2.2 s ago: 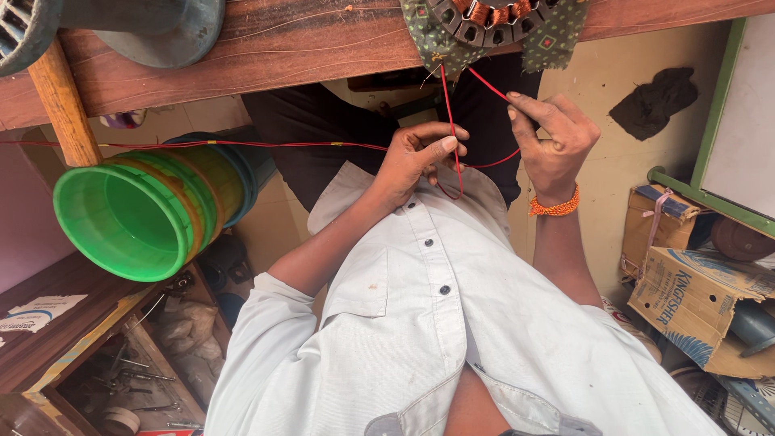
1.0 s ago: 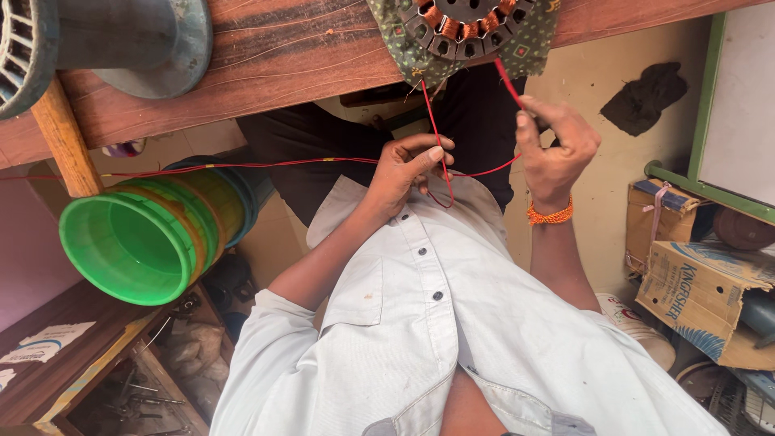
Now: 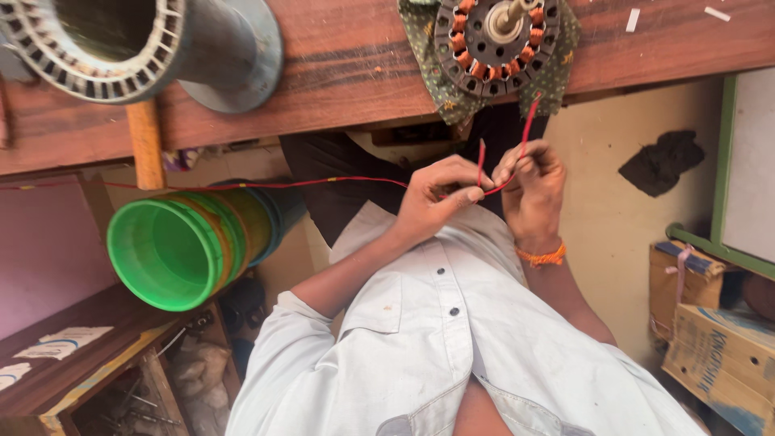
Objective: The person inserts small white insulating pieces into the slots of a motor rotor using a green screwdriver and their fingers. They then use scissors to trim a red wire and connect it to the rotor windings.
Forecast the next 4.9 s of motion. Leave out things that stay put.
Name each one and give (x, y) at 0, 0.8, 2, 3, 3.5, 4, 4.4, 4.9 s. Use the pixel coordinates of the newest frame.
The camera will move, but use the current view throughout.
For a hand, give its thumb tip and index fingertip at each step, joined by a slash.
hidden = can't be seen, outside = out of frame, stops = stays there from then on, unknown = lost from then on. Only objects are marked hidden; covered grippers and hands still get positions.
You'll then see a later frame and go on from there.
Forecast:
red wire test leads: (369, 179) (320, 170) hidden hidden outside stops
left hand: (480, 196)/(486, 189) (448, 154)/(451, 127) unknown
right hand: (526, 162)/(521, 157) (451, 145)/(453, 140) (267, 203)/(270, 210) unknown

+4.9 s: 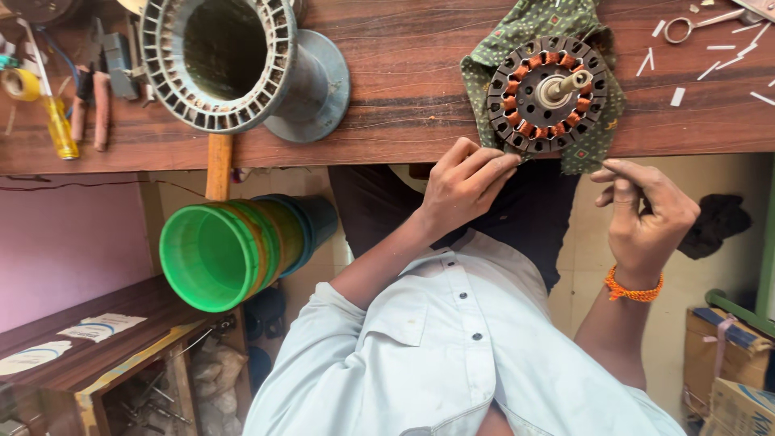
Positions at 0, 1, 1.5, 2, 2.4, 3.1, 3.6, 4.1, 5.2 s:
motor rotor with copper windings: (547, 94) (548, 81) (555, 94) (555, 96) (560, 100) (552, 107) (554, 104) (555, 104) (530, 106)
green patterned cloth: (509, 46) (509, 46) (509, 46) (509, 46) (552, 0) (555, 23) (518, 26) (500, 32) (501, 158)
left hand: (515, 170)/(521, 155) (529, 148)/(540, 136) (585, 89)/(631, 25) (588, 73)/(613, 40) (595, 78)/(574, 35) (584, 87)/(580, 57) (586, 82)/(565, 69) (564, 81)/(592, 46) (560, 77)/(541, 52)
right hand: (621, 167)/(609, 164) (532, 136)/(538, 123) (572, 106)/(583, 104) (582, 104)/(590, 100) (606, 84)/(612, 76) (587, 90)/(584, 87) (559, 89)/(564, 82) (563, 92)/(568, 81) (547, 91)/(547, 73)

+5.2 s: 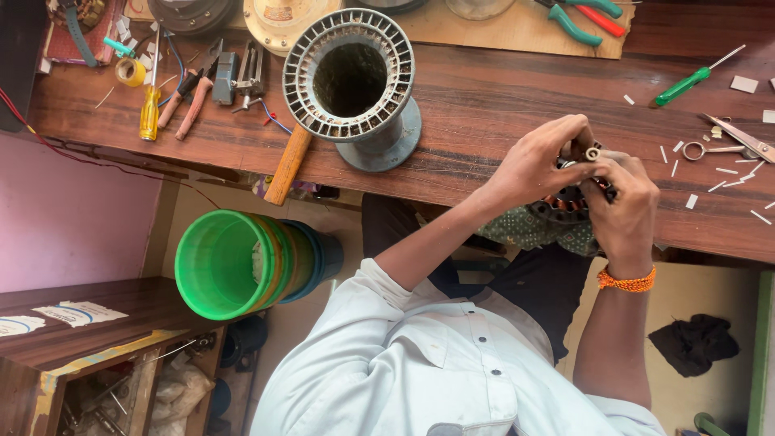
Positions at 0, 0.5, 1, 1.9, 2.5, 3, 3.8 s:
motor rotor with copper windings: (569, 188) (573, 179) (565, 122) (622, 154) (579, 135) (560, 141) (563, 132)
green patterned cloth: (533, 228) (539, 226) (538, 201) (516, 154) (533, 150) (527, 156) (520, 160)
left hand: (600, 169)/(586, 148) (590, 149)/(597, 129) (518, 67)/(530, 58) (543, 105)/(561, 96) (521, 196)/(521, 170) (503, 172)/(497, 162) (262, 228)/(254, 225)
right hand: (584, 179)/(587, 165) (583, 158)/(600, 143) (569, 190)/(586, 170) (592, 203)/(736, 121) (540, 175)/(649, 85) (542, 195)/(614, 89) (553, 178)/(582, 97)

